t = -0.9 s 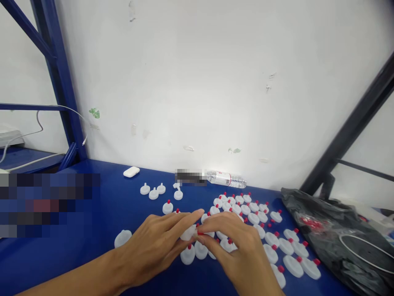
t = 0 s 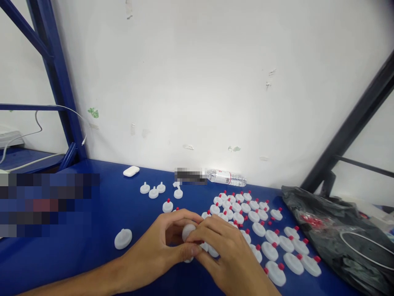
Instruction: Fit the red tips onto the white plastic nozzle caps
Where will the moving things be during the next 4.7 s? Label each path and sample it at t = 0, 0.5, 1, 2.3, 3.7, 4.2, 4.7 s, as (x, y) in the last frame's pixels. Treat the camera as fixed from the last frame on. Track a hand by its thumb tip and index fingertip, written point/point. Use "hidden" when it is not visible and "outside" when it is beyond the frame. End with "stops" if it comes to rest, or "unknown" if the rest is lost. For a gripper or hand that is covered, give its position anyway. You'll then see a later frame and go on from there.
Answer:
white nozzle cap: (189, 233) (186, 236) (186, 237) (258, 202) hidden hidden hidden
white cap with red tip: hidden hidden hidden (172, 237) (181, 245) stops
left hand: (205, 254)/(207, 229) (204, 255)/(204, 238) (204, 254)/(199, 250) (178, 227)/(182, 233) (141, 222)/(142, 219) unknown
right hand: (193, 246)/(185, 249) (190, 246)/(186, 252) (190, 246)/(186, 260) (265, 203)/(260, 201) (276, 227)/(266, 225) (272, 226)/(265, 227) (269, 226)/(260, 223)

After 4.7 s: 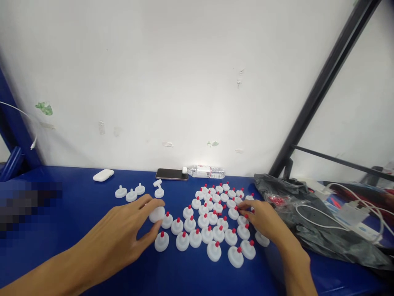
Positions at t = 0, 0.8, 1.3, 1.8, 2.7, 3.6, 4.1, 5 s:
white nozzle cap: hidden (161, 223) (162, 233) (160, 235) (161, 227) (170, 244) (168, 240) (148, 248)
small red tip: hidden hidden hidden (236, 190) (179, 222) (169, 258) (166, 247) (155, 244)
right hand: (245, 210)/(237, 209) (240, 212)/(236, 212) (239, 212)/(237, 216) (237, 190)/(236, 193) (177, 223)/(173, 230) (170, 264)/(154, 244) (164, 254)/(155, 233) (250, 205)/(242, 202)

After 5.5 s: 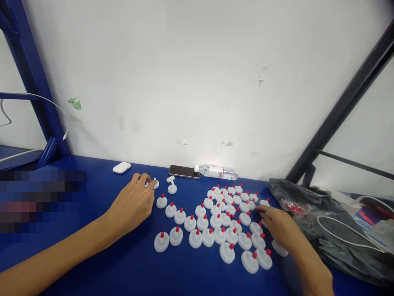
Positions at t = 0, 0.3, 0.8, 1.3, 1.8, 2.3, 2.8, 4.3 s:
white nozzle cap: (150, 191) (151, 192) (153, 194) (155, 194) (156, 195) (166, 198) (178, 227) (177, 252)
small red tip: hidden hidden hidden hidden hidden (252, 192) (190, 224) (174, 275)
left hand: (149, 189)/(155, 184) (145, 192)/(148, 185) (147, 195)/(154, 187) (149, 197)/(154, 192) (150, 198)/(155, 193) (167, 201)/(172, 190) (176, 233)/(185, 215) (166, 243)/(181, 245)
right hand: (263, 213)/(254, 210) (264, 214)/(256, 213) (266, 211)/(259, 211) (264, 217)/(257, 211) (266, 217)/(259, 216) (257, 198)/(253, 194) (192, 224)/(191, 228) outside/(156, 248)

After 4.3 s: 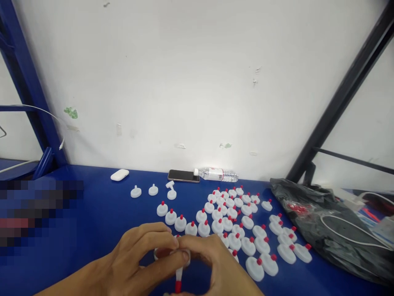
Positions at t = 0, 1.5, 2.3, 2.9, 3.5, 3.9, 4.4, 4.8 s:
white nozzle cap: (179, 261) (162, 234) stops
white nozzle cap: (135, 192) hidden (166, 202) (176, 228) (174, 245) (173, 247) (181, 277) (233, 210)
small red tip: (178, 286) (163, 227) stops
small red tip: hidden hidden (231, 218) (209, 221) (189, 248) (187, 250) (214, 234) (234, 222)
left hand: (167, 253)/(182, 254) (142, 194)/(142, 189) (170, 207)/(172, 190) (180, 234)/(183, 218) (180, 243)/(183, 236) (180, 245)/(180, 239) (172, 281)/(191, 280) (157, 200)/(166, 193)
right hand: outside/(156, 259) (251, 191)/(248, 192) (239, 220)/(233, 224) (212, 220)/(211, 216) (184, 255)/(184, 245) (182, 261)/(183, 248) outside/(166, 267) (221, 223)/(217, 206)

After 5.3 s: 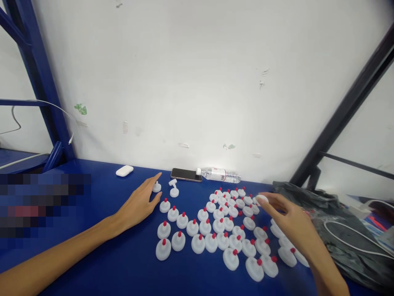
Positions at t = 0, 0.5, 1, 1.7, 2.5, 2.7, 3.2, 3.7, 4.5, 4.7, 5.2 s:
white nozzle cap: (262, 200) hidden hidden hidden (264, 226) stops
white nozzle cap: (157, 187) (155, 193) (155, 194) (153, 194) (180, 230) (178, 236) (181, 267) (180, 263) (160, 202) stops
white nozzle cap: (174, 192) (174, 192) (174, 192) (174, 192) (174, 192) (174, 192) (174, 192) (174, 192) (174, 192) (174, 192) (175, 200)
small red tip: hidden hidden (230, 219) (236, 211) (195, 226) (189, 238) hidden hidden (161, 196) hidden hidden
left hand: (161, 192)/(160, 174) (160, 193)/(161, 176) (160, 195)/(162, 177) (164, 195)/(164, 182) (181, 239)/(191, 222) (178, 240)/(190, 228) (177, 271)/(178, 283) (172, 274)/(187, 278) (165, 198)/(165, 203) (169, 198)/(173, 193) (172, 202)/(179, 196)
right hand: (259, 199)/(259, 200) (263, 213)/(259, 215) (237, 220)/(230, 219) (239, 216)/(237, 219) (198, 228)/(195, 228) (190, 242)/(188, 244) outside/(168, 248) outside/(169, 242) (246, 217)/(237, 211) (247, 219)/(239, 212) (247, 221)/(239, 217)

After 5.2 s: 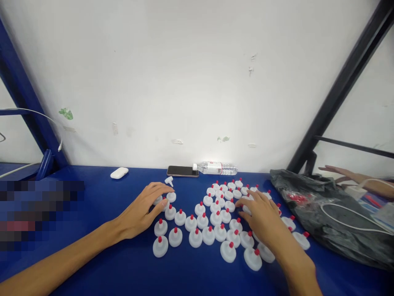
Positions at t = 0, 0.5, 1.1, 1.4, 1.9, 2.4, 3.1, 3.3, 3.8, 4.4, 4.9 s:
white nozzle cap: (171, 197) (169, 204) (172, 218) (171, 233) (172, 229) (176, 229) (172, 234) (163, 216) (147, 193) hidden hidden
small red tip: hidden hidden (216, 198) (181, 237) (183, 230) hidden hidden hidden hidden hidden hidden
left hand: (167, 198)/(175, 192) (172, 201)/(173, 202) (177, 225)/(180, 201) (181, 247)/(182, 220) (179, 254)/(185, 216) (188, 247)/(193, 235) (180, 247)/(186, 242) (168, 220)/(172, 208) (156, 181)/(155, 188) (163, 185)/(166, 183) (165, 187)/(172, 184)
right hand: (245, 210)/(237, 207) (242, 210)/(238, 210) (218, 198)/(219, 202) (181, 240)/(178, 239) (180, 240)/(180, 244) (180, 242)/(170, 249) (176, 246)/(165, 250) (188, 226)/(179, 214) (247, 206)/(241, 202) (246, 208)/(236, 200) (240, 200)/(238, 202)

